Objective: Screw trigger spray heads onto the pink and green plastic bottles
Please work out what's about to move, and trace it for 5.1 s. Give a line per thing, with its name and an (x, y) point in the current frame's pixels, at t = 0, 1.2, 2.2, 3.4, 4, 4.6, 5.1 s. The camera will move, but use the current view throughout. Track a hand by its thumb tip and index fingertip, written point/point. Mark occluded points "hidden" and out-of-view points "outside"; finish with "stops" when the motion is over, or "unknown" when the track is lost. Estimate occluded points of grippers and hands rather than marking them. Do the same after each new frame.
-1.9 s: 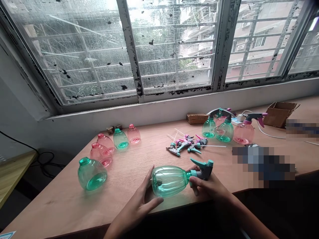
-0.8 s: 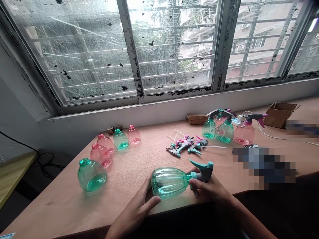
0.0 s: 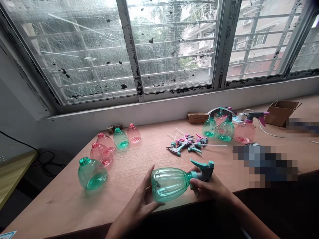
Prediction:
left hand: (161, 203)/(152, 167) (162, 200)/(153, 166) (162, 202)/(154, 167) (162, 200)/(153, 165) (164, 198)/(160, 169) (162, 200)/(155, 168) (162, 204)/(154, 167)

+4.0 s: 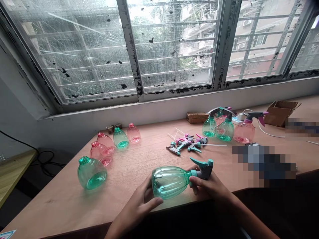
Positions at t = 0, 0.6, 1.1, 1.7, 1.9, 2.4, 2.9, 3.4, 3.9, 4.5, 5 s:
left hand: (164, 197)/(159, 169) (162, 199)/(155, 167) (162, 203)/(153, 166) (161, 198)/(153, 166) (162, 199)/(154, 167) (162, 196)/(158, 168) (161, 203)/(153, 167) (161, 203)/(153, 168) (160, 203)/(154, 169) (160, 197)/(155, 170) (161, 201)/(152, 166)

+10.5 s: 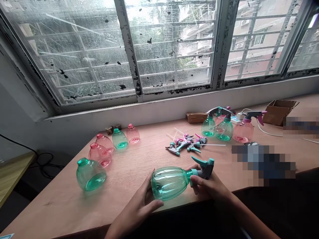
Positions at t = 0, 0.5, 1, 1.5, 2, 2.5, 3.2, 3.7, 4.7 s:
left hand: (161, 201)/(154, 168) (160, 198)/(152, 167) (161, 199)/(153, 167) (161, 199)/(152, 166) (161, 200)/(153, 168) (161, 199)/(153, 168) (159, 194)/(152, 167) (160, 198)/(153, 168) (159, 196)/(153, 169)

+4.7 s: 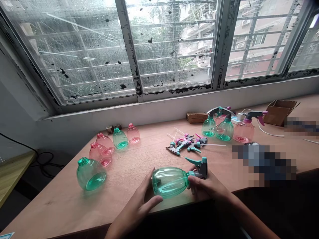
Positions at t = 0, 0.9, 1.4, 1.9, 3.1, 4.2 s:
green plastic bottle: (170, 182) (171, 183) (170, 184) (171, 182) (171, 182) (179, 195)
teal and grey trigger spray head: (199, 169) (200, 168) (200, 169) (202, 167) (200, 167) (201, 161)
left hand: (159, 195)/(154, 169) (161, 201)/(155, 169) (156, 196)/(152, 169) (160, 200)/(154, 168) (164, 207)/(153, 168) (178, 224)/(167, 183)
right hand: (188, 177)/(189, 175) (189, 177)/(188, 174) (188, 177)/(187, 174) (189, 175)/(188, 173) (191, 175)/(190, 170) (194, 160)/(202, 174)

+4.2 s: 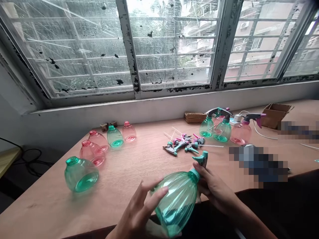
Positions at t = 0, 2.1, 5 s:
green plastic bottle: (177, 201) (215, 136) (215, 136)
teal and grey trigger spray head: (200, 163) (218, 120) (218, 120)
left hand: (175, 232)/(165, 188) (251, 230)/(241, 206) (165, 187)/(168, 173)
right hand: (193, 162)/(200, 177) (186, 164)/(185, 165) (174, 208)/(168, 188)

